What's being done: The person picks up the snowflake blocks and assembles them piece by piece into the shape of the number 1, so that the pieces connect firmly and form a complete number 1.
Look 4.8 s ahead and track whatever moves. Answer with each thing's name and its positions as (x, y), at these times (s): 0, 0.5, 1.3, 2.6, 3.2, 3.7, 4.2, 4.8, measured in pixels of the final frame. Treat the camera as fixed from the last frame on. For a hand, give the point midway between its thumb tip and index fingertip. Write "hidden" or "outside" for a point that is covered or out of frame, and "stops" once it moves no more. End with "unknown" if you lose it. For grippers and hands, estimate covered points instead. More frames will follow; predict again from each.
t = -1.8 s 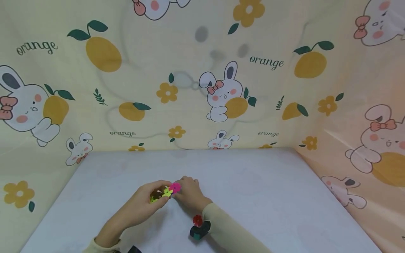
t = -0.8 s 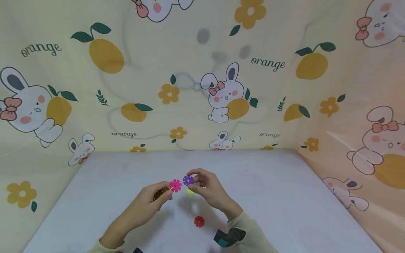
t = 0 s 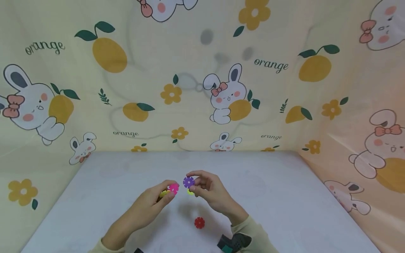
purple snowflake block: (189, 182) (187, 184) (186, 185) (184, 188) (183, 189) (183, 188) stops
right hand: (191, 181) (190, 183) (188, 184) (186, 188) (186, 189) (185, 187) (196, 178) (199, 179)

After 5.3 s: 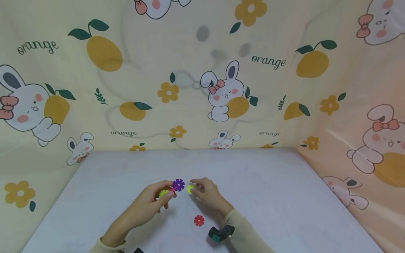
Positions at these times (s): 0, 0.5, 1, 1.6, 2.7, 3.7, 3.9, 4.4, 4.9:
multicolored snowflake block chain: (163, 193) (165, 194) (165, 195) (165, 194) (163, 193) (162, 195) (168, 197) (169, 202) (168, 203)
purple snowflake block: (178, 185) (180, 187) (181, 186) (180, 186) (178, 183) (178, 188) (177, 190) (176, 194) (175, 195)
yellow snowflake block: (190, 189) (191, 192) (192, 193) (191, 183) (190, 179) (188, 183) (187, 185) (184, 188) (182, 190)
left hand: (181, 189) (183, 190) (182, 189) (182, 187) (182, 187) (180, 188) (180, 193) (180, 196) (181, 197)
right hand: (194, 185) (193, 192) (193, 193) (193, 181) (192, 177) (189, 182) (187, 184) (185, 188) (183, 189)

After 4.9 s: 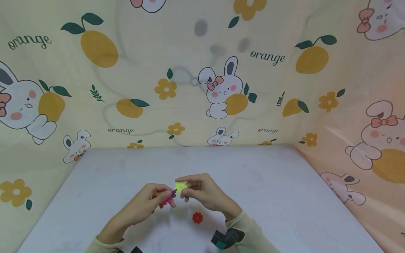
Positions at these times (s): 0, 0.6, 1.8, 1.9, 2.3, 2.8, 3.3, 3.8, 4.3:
multicolored snowflake block chain: (166, 201) (165, 201) (154, 210) stops
yellow snowflake block: (180, 188) (179, 188) (177, 185) (176, 183) (175, 181) (176, 182) (174, 182) (171, 183) (170, 181)
red snowflake block: (197, 218) (197, 218) (197, 218) (197, 218) (197, 218) (194, 213) (194, 210) (191, 199) (191, 183)
left hand: (179, 196) (179, 194) (177, 190) (177, 189) stops
right hand: (181, 187) (180, 188) (195, 208) (195, 211) (197, 217) (194, 214) (196, 212) (194, 195) (193, 182)

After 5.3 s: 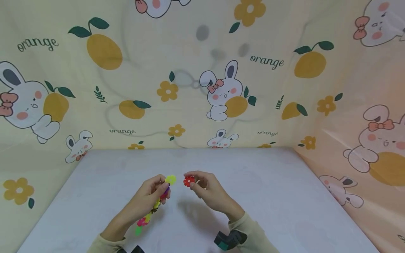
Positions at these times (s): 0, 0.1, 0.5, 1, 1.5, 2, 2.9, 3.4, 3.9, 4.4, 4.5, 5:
multicolored snowflake block chain: (155, 207) (155, 208) (156, 208) (157, 209) (162, 206) (162, 205) (162, 206) (160, 211) (172, 205) (181, 201) (182, 202) (184, 205)
purple snowflake block: (166, 189) (167, 190) (166, 192) (167, 196) (169, 200) (168, 197) (168, 196) (172, 194) (182, 189) (191, 184) (191, 184) (191, 188)
yellow snowflake block: (170, 181) (172, 182) (173, 184) (173, 187) (175, 189) (176, 190) (177, 191) (179, 188) (188, 181) (196, 177) (196, 177) (194, 179)
red snowflake block: (189, 181) (188, 181) (186, 181) (184, 182) (183, 184) (183, 185) (183, 186) (185, 183) (194, 175) (201, 170) (200, 170) (196, 171)
left hand: (174, 187) (175, 187) (177, 186) (178, 189) (179, 195) (180, 195) (180, 196) (183, 191) (184, 191) (184, 203) (185, 204) (187, 210)
right hand: (190, 180) (190, 180) (187, 180) (186, 180) (185, 182) (185, 184) (181, 186) (184, 181) (193, 174) (201, 168) stops

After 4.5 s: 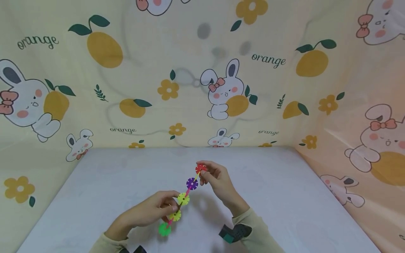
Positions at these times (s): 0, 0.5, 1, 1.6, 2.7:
multicolored snowflake block chain: (182, 201) (185, 204) (185, 203) (187, 207) (186, 211)
purple snowflake block: (192, 183) (191, 187) (190, 186) (191, 189) (184, 192)
yellow snowflake block: (197, 176) (194, 178) (192, 177) (192, 182) (184, 185)
red snowflake block: (201, 169) (196, 170) (194, 169) (193, 174) (182, 179)
left hand: (186, 203) (188, 209) stops
right hand: (202, 167) (201, 168) (198, 170) (195, 177) (190, 181)

